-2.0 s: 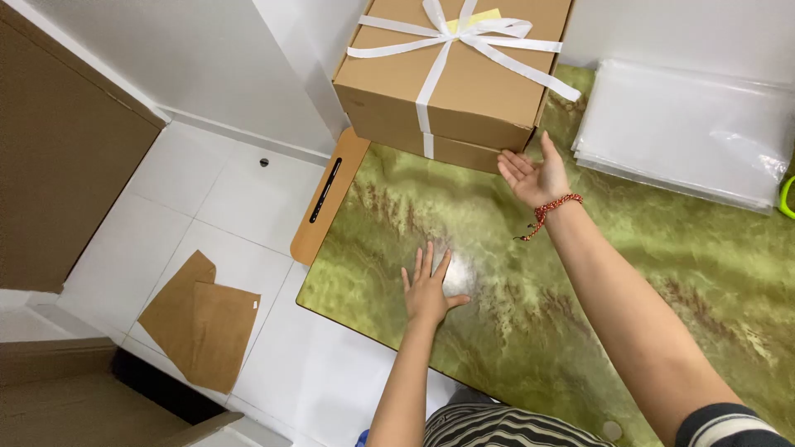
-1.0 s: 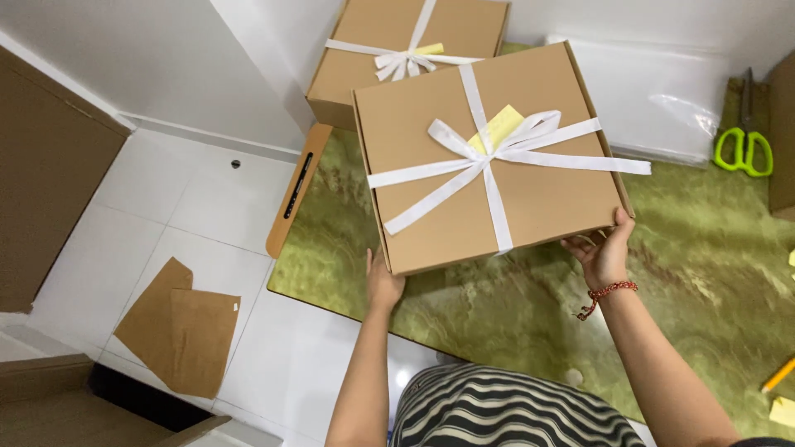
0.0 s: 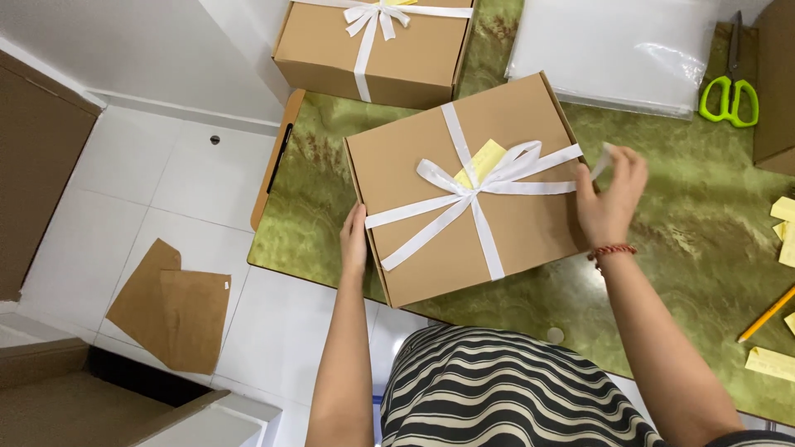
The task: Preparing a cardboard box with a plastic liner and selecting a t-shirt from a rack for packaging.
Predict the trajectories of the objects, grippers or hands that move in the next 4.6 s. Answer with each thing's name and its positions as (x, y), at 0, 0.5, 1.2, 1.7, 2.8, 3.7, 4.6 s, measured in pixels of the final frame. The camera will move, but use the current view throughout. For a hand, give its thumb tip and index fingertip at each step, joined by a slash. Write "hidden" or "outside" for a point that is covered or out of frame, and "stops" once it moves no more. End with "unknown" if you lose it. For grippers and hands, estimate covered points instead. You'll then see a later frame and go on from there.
yellow paper note: (482, 163) (483, 166) (521, 164) (496, 211) (491, 218) (488, 220) (480, 217)
left hand: (362, 208)/(360, 202) (362, 207)/(358, 199) (372, 202)/(357, 174) (496, 233)/(477, 188) (493, 232)/(484, 207) (491, 230)/(484, 207) (472, 219)/(469, 209)
right hand: (583, 166)/(603, 149) (481, 175)/(498, 149) (548, 159)/(558, 150) (519, 194)/(521, 178) (505, 215)/(503, 209) (495, 211)/(496, 207) (492, 211)/(494, 204)

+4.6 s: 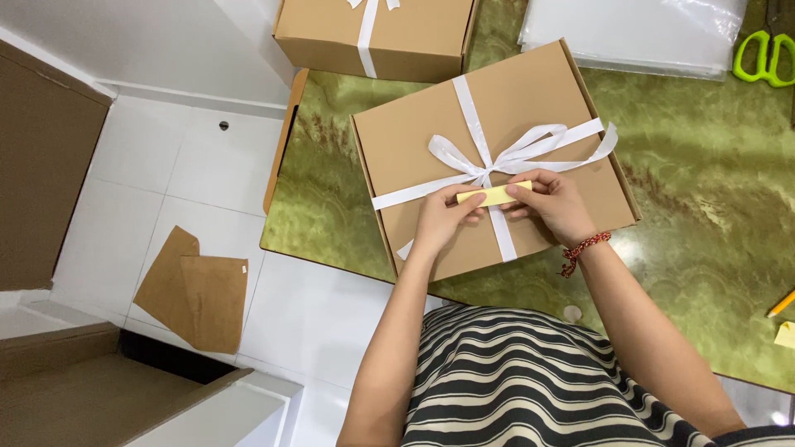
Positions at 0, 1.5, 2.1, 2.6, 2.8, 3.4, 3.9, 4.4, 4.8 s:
yellow paper note: (493, 195) (494, 210) (580, 226) (727, 301) (763, 325) outside outside outside outside
left hand: (485, 197)/(481, 187) (491, 204)/(493, 202) (567, 215)/(567, 215) (718, 282)/(705, 285) (764, 307)/(745, 310) (739, 303)/(739, 301) (710, 292)/(713, 294) (690, 255)/(696, 256) (506, 221)/(507, 214)
right hand: (506, 189)/(508, 182) (497, 210)/(495, 201) (605, 224)/(599, 221) (767, 317)/(758, 313) outside/(791, 343) outside outside (789, 287)/outside (597, 209)/(596, 207)

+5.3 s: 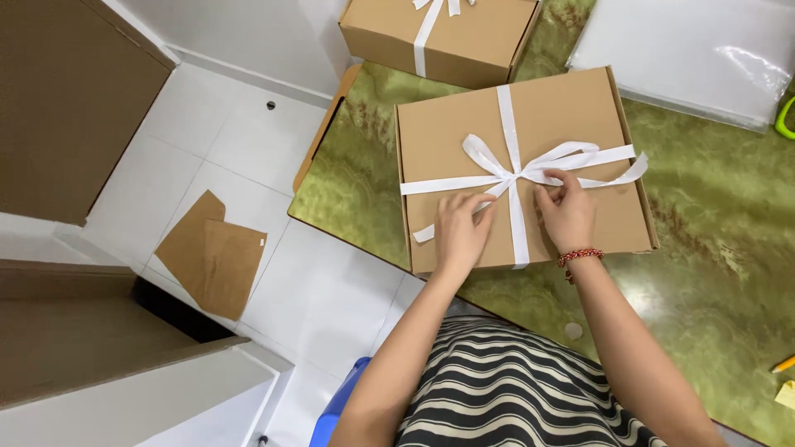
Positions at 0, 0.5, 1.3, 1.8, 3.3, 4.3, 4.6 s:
long white ribbon: (513, 178) (511, 178) (481, 175) (494, 170) (541, 167) (600, 158) (539, 168)
left hand: (493, 209)/(494, 201) (494, 187)/(489, 186) (331, 162)/(328, 167) (462, 170)/(458, 155) (494, 187)/(494, 176) (528, 166)/(522, 149) (535, 138)/(531, 131)
right hand: (540, 189)/(546, 177) (536, 186)/(539, 184) (542, 185)/(546, 186) (616, 166)/(615, 173) (649, 123)/(633, 114) (639, 155)/(634, 144) (551, 186)/(556, 154)

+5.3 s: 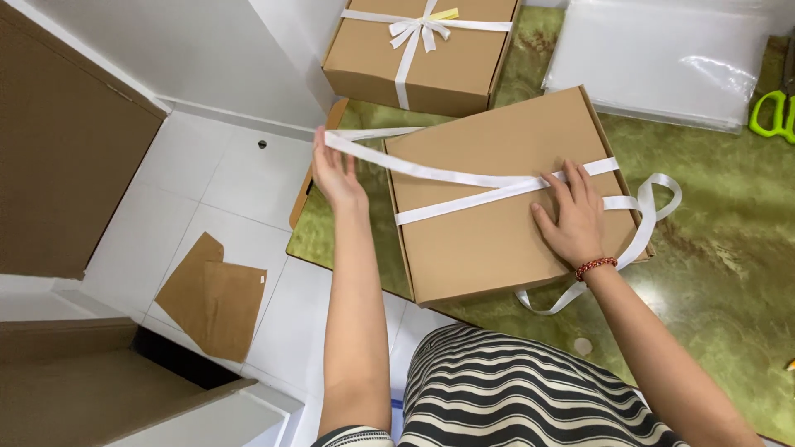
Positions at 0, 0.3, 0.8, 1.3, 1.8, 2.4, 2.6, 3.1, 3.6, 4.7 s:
flat brown cardboard box: (512, 196) (512, 196) (512, 196) (512, 196) (512, 196) (528, 190) (541, 198) (551, 222) (599, 247) (602, 167)
long white ribbon: (460, 180) (450, 205) (513, 187) (513, 187) (513, 187) (503, 174) (523, 174) (520, 178) (399, 198) (476, 260)
left hand: (317, 142)/(321, 129) (316, 174)/(283, 161) (514, 228)/(516, 202) (512, 223)/(509, 198) (505, 223)/(498, 195) (491, 181)/(483, 166) (516, 179)/(506, 170) (533, 178)/(521, 179) (347, 131)/(344, 118) (504, 293)/(499, 299)
right hand: (535, 207)/(543, 175) (536, 204)/(548, 172) (615, 224)/(630, 203) (642, 250)/(653, 252) (590, 244)/(560, 275) (578, 220)/(582, 235) (610, 218)/(611, 231) (664, 218)/(648, 228) (746, 221)/(722, 223) (654, 222)/(648, 241)

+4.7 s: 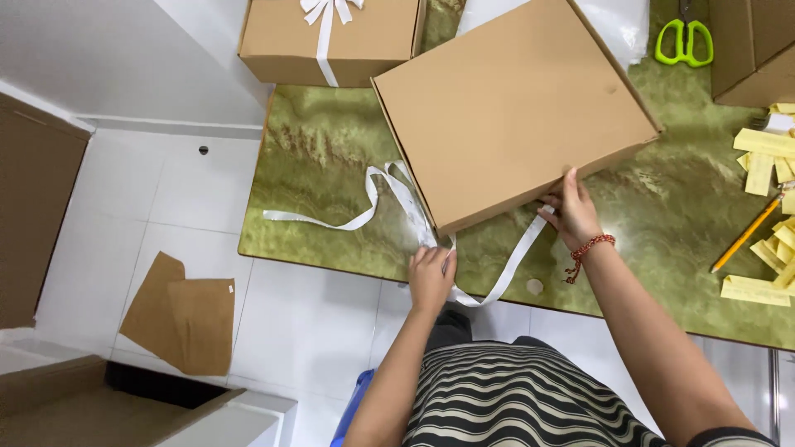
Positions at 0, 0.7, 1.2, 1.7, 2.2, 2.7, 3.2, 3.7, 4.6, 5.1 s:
flat brown cardboard box: (512, 114) outside stops
long white ribbon: (420, 226) (503, 330) (657, 443) outside outside outside outside outside outside (689, 438)
left hand: (454, 253)/(451, 259) (527, 365)/(530, 385) (651, 407)/(644, 406) outside (750, 383)/(722, 372) (650, 368)/(702, 350) (718, 386)/(727, 373) (517, 319)/(536, 299) (638, 403)/(699, 408) outside
right hand: (572, 160)/(574, 180) (563, 324)/(566, 323) (636, 396)/(630, 372) outside/(723, 337) (747, 361)/(737, 359) (753, 426)/(701, 388) (682, 358)/(623, 359) outside (724, 402)/(693, 367) (633, 340)/(619, 317)

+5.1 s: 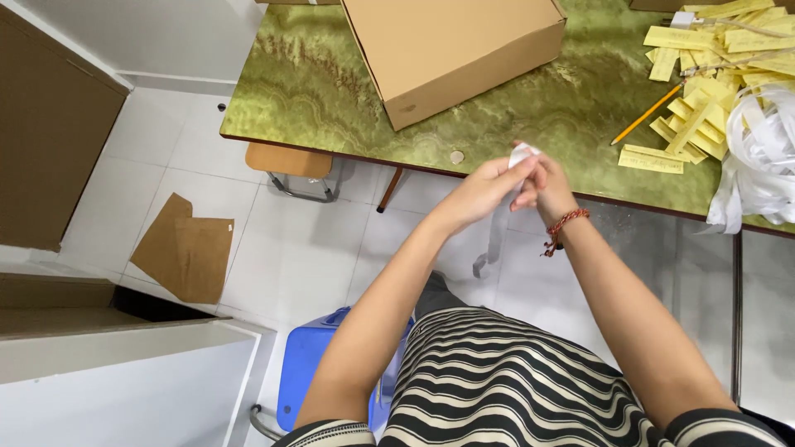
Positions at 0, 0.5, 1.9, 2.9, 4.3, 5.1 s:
long white ribbon: (515, 174) (462, 170) (512, 138) (506, 130) (497, 155) (504, 150)
left hand: (533, 159)/(542, 187) (430, 80)/(461, 75) (519, 68)/(573, 70) (518, 40)/(581, 48) (452, 137)/(516, 143) (527, 115)/(557, 101)
right hand: (517, 159)/(512, 148) (481, 200)/(468, 214) (510, 184)/(498, 164) (502, 183)/(503, 133) (490, 135)/(472, 128) (519, 133)/(468, 155)

